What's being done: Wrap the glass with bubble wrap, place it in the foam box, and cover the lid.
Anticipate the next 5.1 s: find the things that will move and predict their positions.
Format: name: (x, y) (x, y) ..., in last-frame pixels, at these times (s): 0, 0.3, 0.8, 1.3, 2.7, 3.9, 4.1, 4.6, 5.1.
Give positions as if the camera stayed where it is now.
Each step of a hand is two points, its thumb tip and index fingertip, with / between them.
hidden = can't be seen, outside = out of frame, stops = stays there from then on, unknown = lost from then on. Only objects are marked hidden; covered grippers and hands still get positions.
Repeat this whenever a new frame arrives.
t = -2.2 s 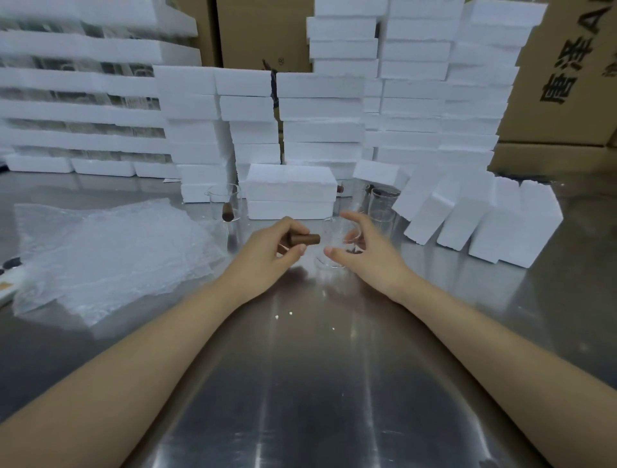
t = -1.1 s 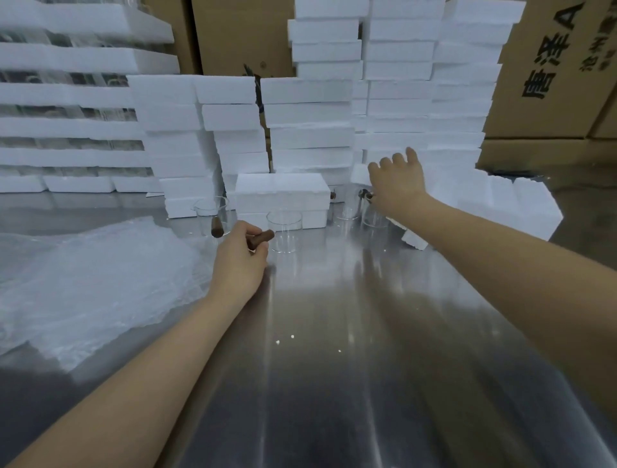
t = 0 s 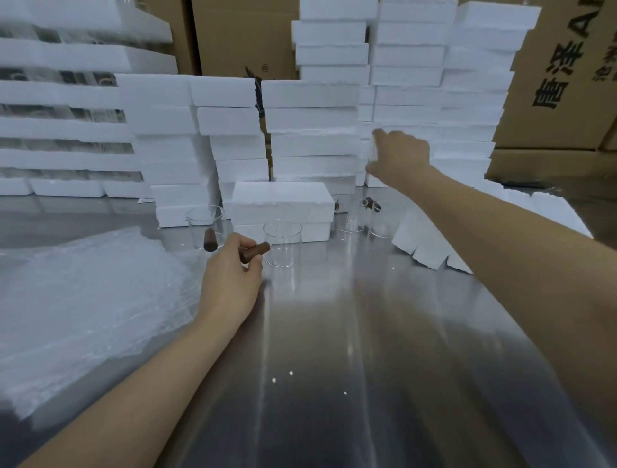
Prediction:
glass cup with wooden handle: (281, 244) (274, 245) (279, 246) (279, 246) (278, 239) (339, 241) (380, 242) (384, 232) (394, 233)
white foam box tray: (374, 154) (380, 192) (387, 329) (390, 328) (347, 340) stops
white foam box lid: (411, 224) (411, 224) (411, 224) (439, 212) (391, 269) (394, 295) stops
bubble wrap sheet: (87, 309) (87, 309) (87, 309) (87, 309) (87, 309) (87, 309) (87, 309) (75, 302) (237, 240)
left hand: (255, 253)/(257, 247) (243, 247)/(238, 231) (352, 318)/(327, 300) (346, 314)/(326, 306) (254, 268)/(258, 257) (295, 244)/(309, 229) (319, 254)/(308, 211) (147, 239)/(138, 242) (299, 270)/(272, 244)
right hand: (374, 158)/(383, 138) (405, 158)/(424, 106) (426, 246)/(420, 202) (421, 240)/(414, 240) (366, 307)/(357, 278) (338, 277)/(381, 202) (351, 273)/(382, 224) (356, 266)/(391, 206) (370, 260)/(419, 192)

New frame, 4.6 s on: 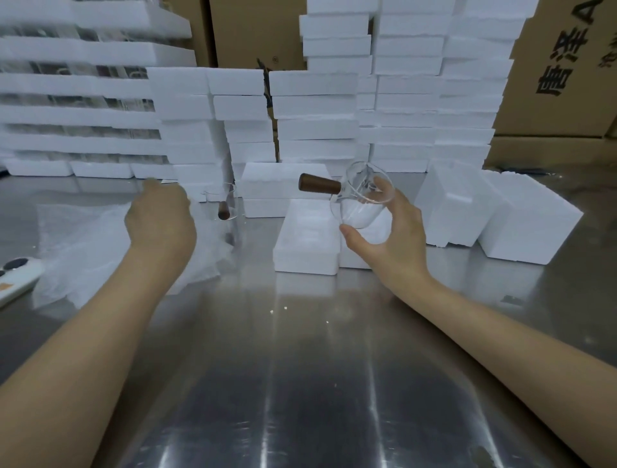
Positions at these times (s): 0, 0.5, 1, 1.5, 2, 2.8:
glass cup with wooden handle: (361, 194) (368, 194) (366, 201) (356, 221) (329, 209) (342, 209)
bubble wrap sheet: (121, 246) (243, 201) (235, 194) (283, 183) (273, 180) (313, 179)
left hand: (173, 202)/(166, 205) (295, 230)/(274, 209) (248, 175)/(238, 186) (291, 200)/(298, 196) (300, 194)/(308, 179) (356, 245)/(359, 215)
right hand: (341, 225)/(373, 177) (352, 219)/(396, 165) (348, 220)/(385, 172) (325, 245)/(350, 188) (309, 240)/(331, 211) (340, 200)/(317, 211)

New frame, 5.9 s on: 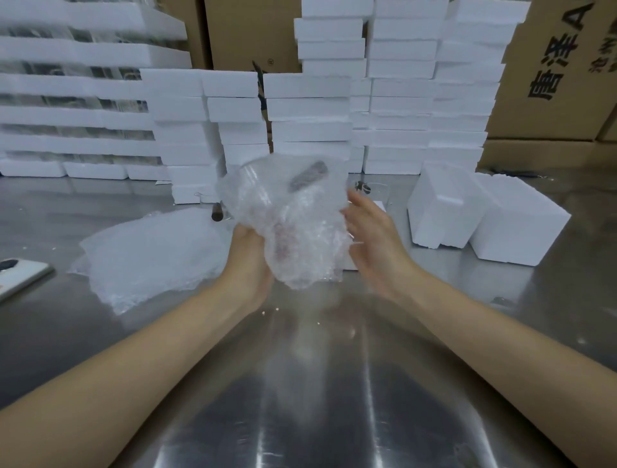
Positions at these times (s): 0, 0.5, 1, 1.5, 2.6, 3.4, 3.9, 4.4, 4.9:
glass cup with wooden handle: (275, 205) (295, 212) (316, 220) (311, 215) (331, 229) (348, 220) (309, 224) (322, 250) (313, 247)
bubble wrap sheet: (294, 214) (312, 219) (330, 225) (326, 216) (332, 221) (352, 213) (313, 217) (323, 243) (313, 241)
bubble wrap sheet: (169, 251) (169, 251) (169, 251) (169, 251) (169, 251) (194, 229) (176, 245) stops

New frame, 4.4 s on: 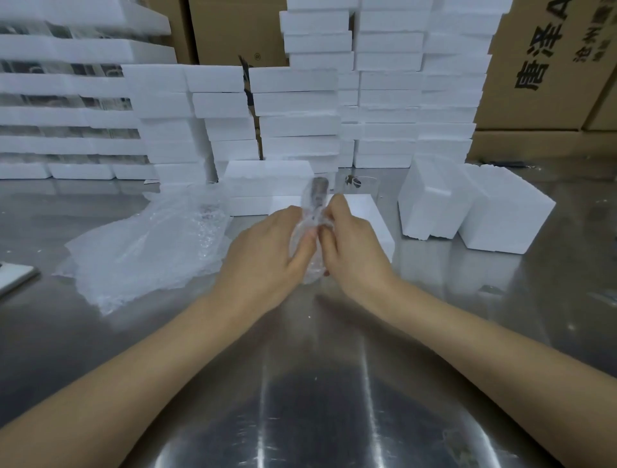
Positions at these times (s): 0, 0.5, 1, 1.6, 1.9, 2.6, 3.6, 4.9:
glass cup with wooden handle: (310, 243) (301, 241) (306, 243) (300, 248) (303, 246) (302, 209) (295, 212) (279, 202)
bubble wrap sheet: (311, 236) (301, 234) (306, 236) (300, 241) (303, 239) (300, 205) (295, 210) (287, 201)
left hand: (314, 225)/(302, 233) (286, 232)/(287, 221) (302, 230)/(300, 196) (280, 234)/(288, 241) (287, 233)/(296, 215) (295, 205)/(275, 172) (292, 206)/(285, 169) (275, 181)/(268, 175)
right hand: (323, 224)/(324, 226) (290, 226)/(303, 200) (300, 224)/(308, 218) (295, 230)/(300, 224) (301, 230)/(299, 229) (297, 237)/(310, 179) (287, 243)/(309, 185) (345, 184)/(332, 179)

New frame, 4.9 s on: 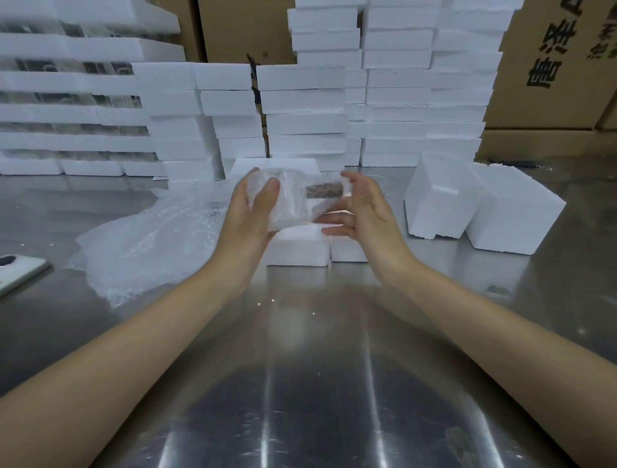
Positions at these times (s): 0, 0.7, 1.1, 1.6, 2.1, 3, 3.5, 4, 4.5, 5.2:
glass cup with wooden handle: (284, 199) (291, 230) (286, 236) (284, 234) (292, 231) (292, 231) (292, 231) hidden hidden hidden
white foam box tray: (299, 243) (294, 244) (292, 253) (292, 253) (292, 253) (292, 253) (292, 253) (292, 253) (316, 249) (315, 249)
white foam box lid: (351, 244) (351, 244) (351, 244) (351, 244) (402, 231) (423, 241) (354, 140) (311, 203) (313, 213) (313, 215)
bubble wrap sheet: (293, 198) (295, 228) (289, 234) (287, 232) (298, 229) (298, 229) (298, 229) hidden hidden hidden
left hand: (281, 177)/(274, 172) (286, 210)/(281, 220) (262, 247)/(292, 218) (259, 243)/(279, 199) (299, 231)/(287, 220) (305, 232)/(276, 249) (315, 224)/(278, 164) (278, 230)/(265, 184) (293, 255)/(276, 191) (280, 256)/(274, 195)
right hand: (351, 182)/(338, 176) (285, 284)/(265, 269) (338, 234)/(317, 210) (328, 245)/(315, 228) (369, 244)/(359, 215) (377, 246)/(358, 208) (331, 194)/(353, 147) (381, 181)/(366, 174) (367, 193)/(356, 181) (356, 200)/(349, 184)

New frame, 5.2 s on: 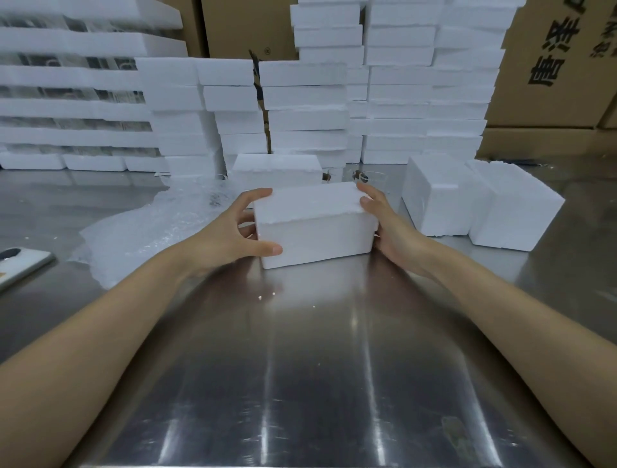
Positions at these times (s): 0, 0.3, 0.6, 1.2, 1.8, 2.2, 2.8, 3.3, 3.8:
white foam box tray: (316, 242) (310, 221) (305, 174) (277, 156) (273, 155) stops
white foam box lid: (314, 209) (308, 185) (302, 139) (276, 126) (272, 127) (274, 128) (270, 125) stops
white foam box tray: (429, 195) (429, 195) (429, 195) (429, 195) (429, 195) (429, 195) (423, 183) (399, 187) (335, 227)
left hand: (281, 251)/(275, 190) (275, 235)/(268, 165) (271, 186)/(244, 111) (245, 145)/(233, 110) (237, 140)/(222, 109) (247, 143)/(229, 117) (284, 231)/(295, 212) (269, 223)/(277, 196) (314, 234)/(319, 208)
right hand: (357, 195)/(350, 180) (361, 180)/(362, 154) (359, 131)/(359, 112) (319, 117)/(326, 109) (306, 145)/(317, 117) (306, 145)/(318, 117) (416, 191)/(430, 178) (366, 228)/(348, 213) (355, 230)/(347, 241)

